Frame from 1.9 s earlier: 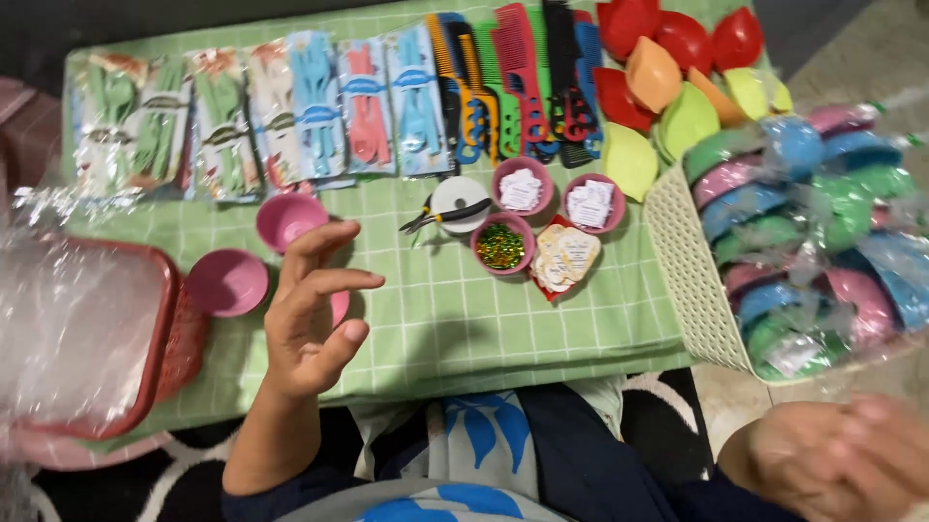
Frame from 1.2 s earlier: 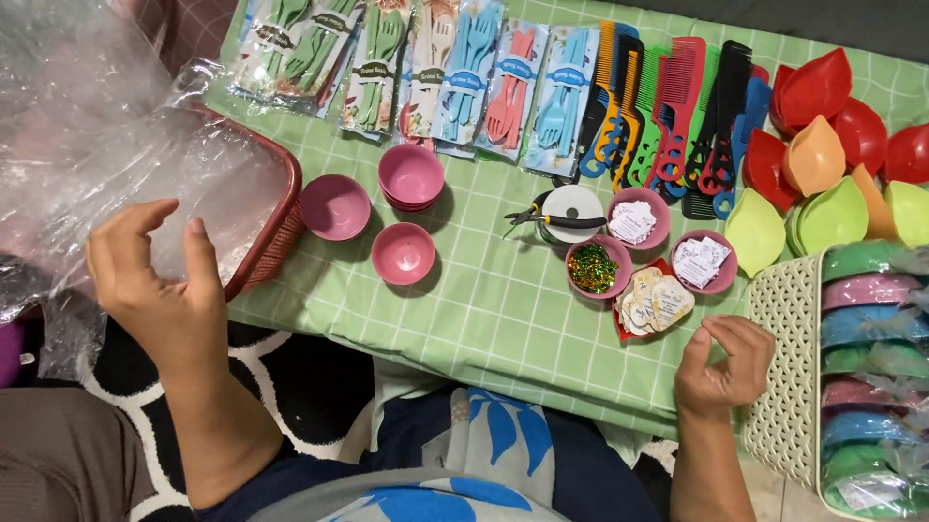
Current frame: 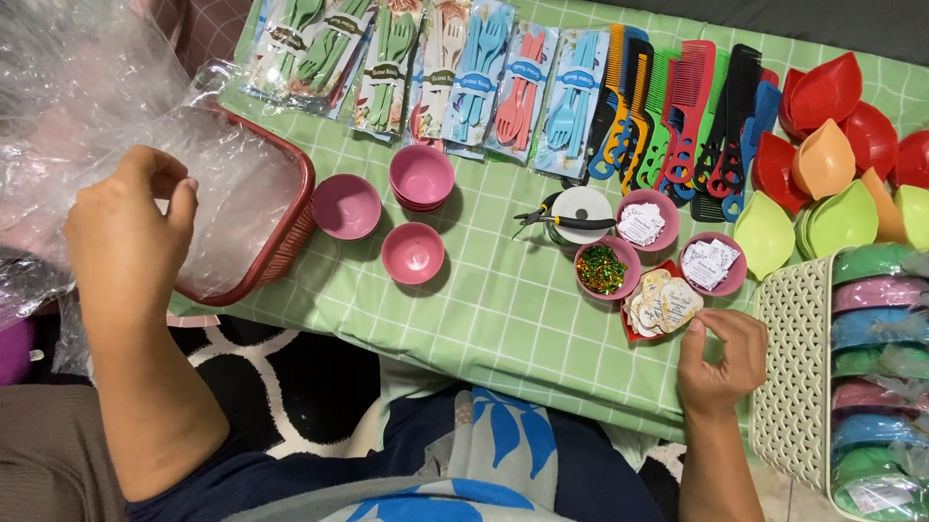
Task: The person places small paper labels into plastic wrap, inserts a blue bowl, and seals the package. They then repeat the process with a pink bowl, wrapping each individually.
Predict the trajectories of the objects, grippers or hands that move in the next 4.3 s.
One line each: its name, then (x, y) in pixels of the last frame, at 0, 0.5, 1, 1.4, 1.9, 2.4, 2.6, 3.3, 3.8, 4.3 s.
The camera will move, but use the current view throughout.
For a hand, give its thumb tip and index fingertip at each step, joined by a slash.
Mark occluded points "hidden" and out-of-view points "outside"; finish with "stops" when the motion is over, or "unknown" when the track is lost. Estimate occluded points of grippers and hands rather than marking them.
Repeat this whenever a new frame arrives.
small pink bowl: (412, 252) (412, 252) (412, 252) (412, 252) (412, 252) (436, 247) (564, 141) (625, 140) (611, 137) (595, 144)
clear plastic bag: hidden (155, 188) (528, 222) (499, 251) (365, 235) (394, 231) (482, 253) (543, 247) (542, 244) (531, 251)
left hand: (184, 186)/(178, 183) (123, 209)/(119, 223) (484, 229)/(468, 236) (448, 255)/(371, 156) (321, 213)/(321, 217) (368, 226)/(365, 226) (451, 226)/(449, 230) (534, 188)/(543, 197) (533, 196)/(542, 202) (528, 199)/(531, 210)
right hand: (699, 319)/(701, 317) (688, 302)/(689, 300) (581, 229)/(605, 177) (532, 238)/(530, 230) (454, 210)/(459, 217) (457, 231)/(459, 237) (612, 134)/(612, 142) (685, 125)/(683, 131) (664, 126)/(663, 130) (646, 131)/(645, 136)

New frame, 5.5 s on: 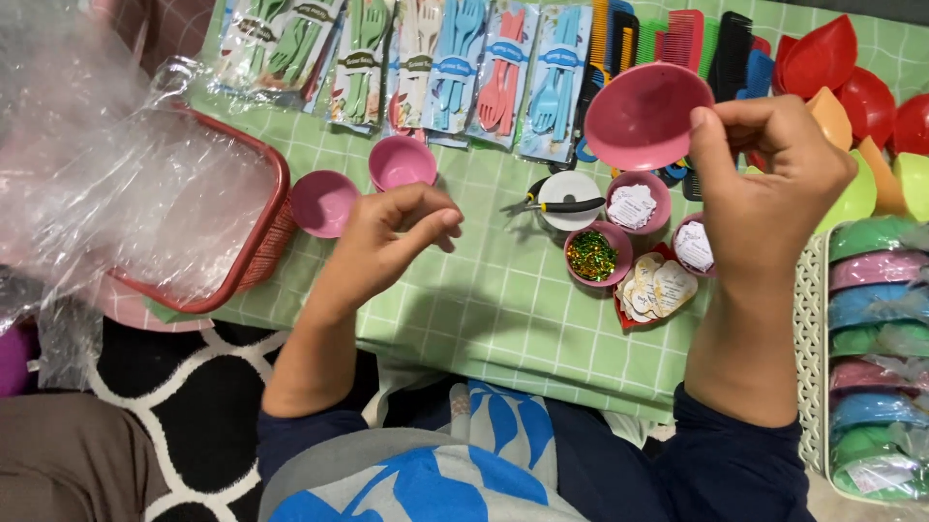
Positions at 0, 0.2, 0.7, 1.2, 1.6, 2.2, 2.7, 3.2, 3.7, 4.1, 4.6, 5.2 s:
small pink bowl: (647, 116) (651, 111) (645, 119) (641, 119) (640, 119) (653, 114) (576, 251) (595, 286) (767, 97) (705, 105) (682, 108) (692, 97)
clear plastic bag: (462, 239) (298, 235) hidden hidden hidden hidden hidden hidden hidden hidden hidden hidden
clear plastic bag: hidden hidden hidden hidden (182, 187) (51, 100) (486, 96) (535, 241) (526, 221) (515, 230) (530, 223) (262, 224)
left hand: (455, 217)/(456, 225) (269, 202)/(280, 202) (227, 191)/(213, 191) (226, 175)/(173, 148) (172, 187)/(165, 178) (13, 136)/(5, 126) (457, 164)/(434, 167) (524, 218)/(511, 100) (512, 170)/(516, 140) (503, 167)/(514, 145) (517, 176)/(515, 155) (243, 202)/(248, 195)
right hand: (702, 104)/(704, 120) (710, 96)/(714, 113) (703, 99)/(707, 117) (697, 99)/(706, 116) (697, 101)/(704, 116) (711, 95)/(716, 112) (585, 199)/(584, 186) (575, 251)/(570, 246) (835, 86)/(857, 96) (762, 93)/(775, 107) (734, 98)/(744, 110) (757, 86)/(770, 94)

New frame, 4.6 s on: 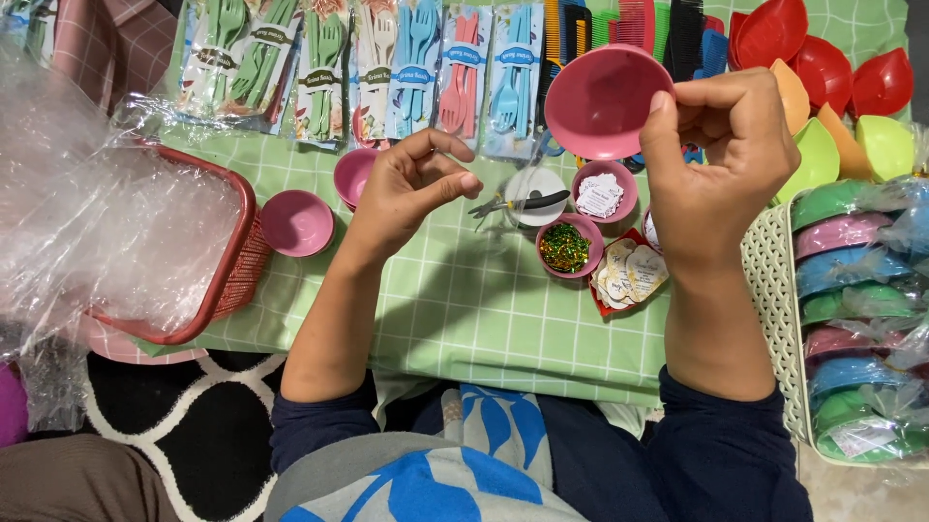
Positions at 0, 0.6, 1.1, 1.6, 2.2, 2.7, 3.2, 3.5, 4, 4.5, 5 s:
small pink bowl: (608, 103) (630, 88) (628, 91) (627, 94) (618, 101) (617, 101) (617, 100) (616, 101) stops
clear plastic bag: (491, 225) (231, 250) hidden hidden hidden hidden hidden hidden hidden hidden hidden
left hand: (472, 180)/(469, 160) (208, 230)/(214, 223) (164, 231)/(187, 230) (213, 251)/(206, 242) (117, 228)/(96, 200) (82, 224)/(103, 207) outside outside/(6, 151) (90, 182)/(74, 167) (107, 181)/(84, 183) (17, 164)/(24, 160)
right hand: (664, 88)/(675, 98) (687, 74)/(700, 81) (684, 75)/(696, 82) (682, 77)/(697, 81) (672, 78)/(687, 87) (669, 78)/(684, 87) (667, 78)/(684, 85) (668, 77)/(682, 86) (660, 81)/(672, 92) stops

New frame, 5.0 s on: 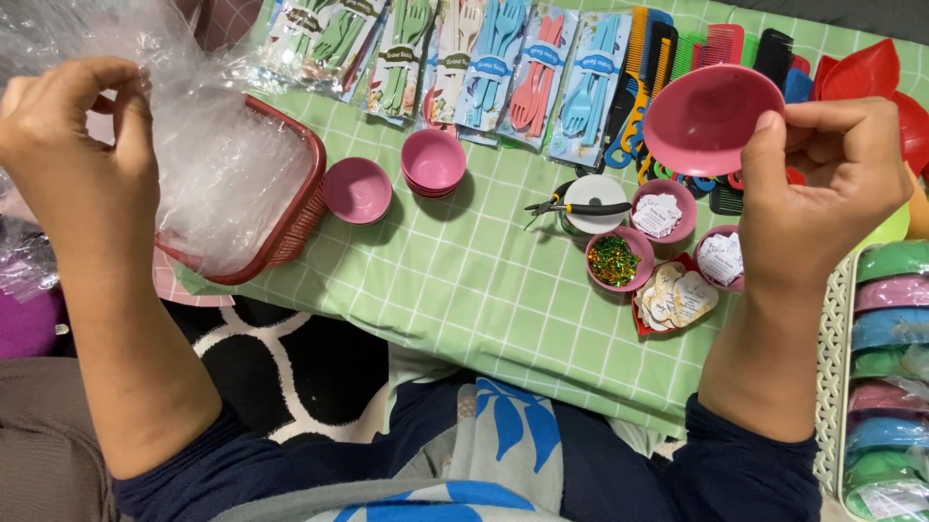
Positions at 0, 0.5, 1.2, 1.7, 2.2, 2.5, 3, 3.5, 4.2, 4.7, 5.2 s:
small pink bowl: (713, 120) (710, 120) (709, 123) (707, 125) (706, 125) (706, 125) (705, 126) (707, 123) (673, 224) (674, 234) (653, 264)
clear plastic bag: hidden hidden hidden hidden hidden hidden (252, 185) (249, 171) (615, 88) (593, 120) (579, 227)
right hand: (772, 105)/(783, 118) (768, 105)/(780, 117) (766, 108)/(783, 114) (764, 111)/(779, 116) (763, 109)/(778, 116) (762, 109)/(778, 119) (761, 111)/(776, 121) (768, 113)/(783, 120) (665, 180)/(670, 136) (672, 192)/(645, 165) (640, 231)/(599, 214)

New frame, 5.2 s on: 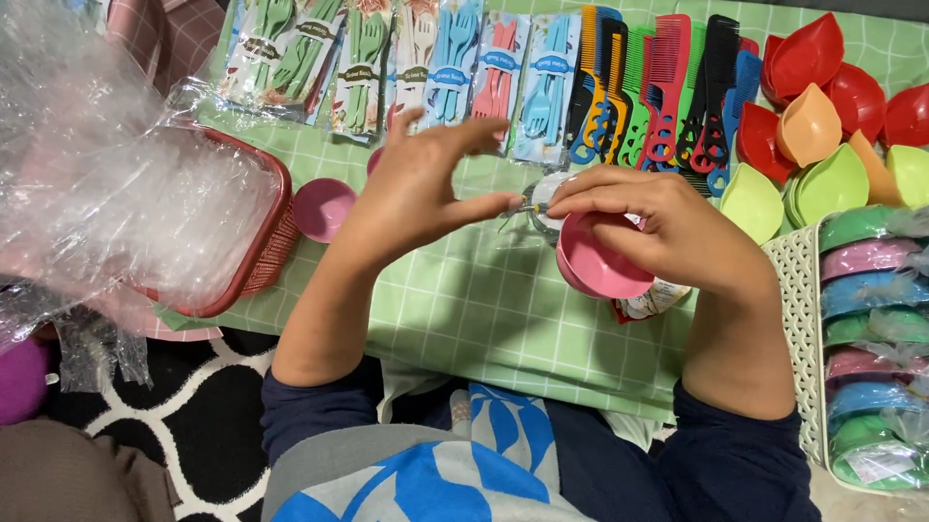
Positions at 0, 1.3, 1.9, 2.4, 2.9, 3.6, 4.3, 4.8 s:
small pink bowl: (604, 254) (543, 155) (536, 187) (538, 197) (540, 198) (531, 198) stops
clear plastic bag: (530, 225) (496, 249) (497, 244) (502, 241) (500, 242) (495, 233) stops
left hand: (521, 198)/(503, 131) (502, 177)/(522, 181) (512, 193)/(534, 180) (511, 194)/(531, 165) (509, 193)/(533, 187) (510, 199)/(531, 188) (501, 197)/(520, 192) (500, 195)/(519, 192)
right hand: (589, 223)/(547, 211) (580, 142)/(573, 139) (563, 162)/(559, 156) (567, 171)/(558, 166) (565, 171)/(560, 168) (558, 165)/(560, 176) (621, 218)/(632, 192) (645, 200)/(631, 185)

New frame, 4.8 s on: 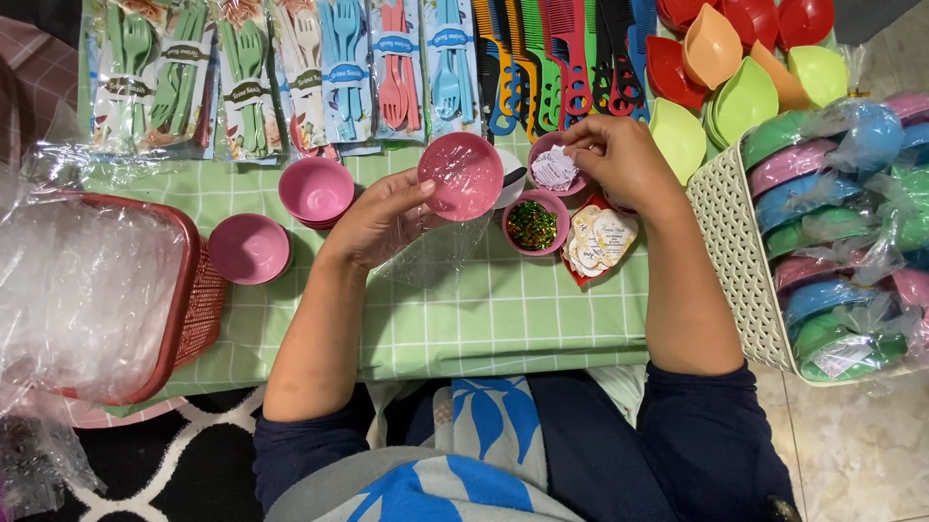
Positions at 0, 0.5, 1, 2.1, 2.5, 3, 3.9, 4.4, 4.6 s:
small pink bowl: (460, 175) (461, 177) (464, 179) (477, 188) (482, 190) (481, 191) (481, 204) (475, 242) (465, 252)
clear plastic bag: (438, 228) (440, 228) (441, 228) (456, 228) (457, 234) (457, 240) (487, 264) (469, 274) (463, 257)
small white paper label: hidden hidden hidden (569, 124) (505, 156) (478, 179) (479, 216) (474, 248) (462, 246)
left hand: (429, 188)/(450, 179) (431, 189)/(450, 181) (436, 190)/(453, 178) (453, 201)/(472, 174) (467, 204)/(479, 168) (467, 202)/(484, 174) (433, 185)/(445, 175) (433, 188)/(434, 188) (440, 191)/(440, 194)
right hand: (577, 157)/(560, 145) (581, 150)/(570, 134) (580, 144)/(576, 134) (572, 128)/(585, 109) (523, 158)/(520, 155) (501, 176)/(489, 173) (519, 169)/(523, 177) (512, 198)/(507, 196) (488, 242)/(487, 222)

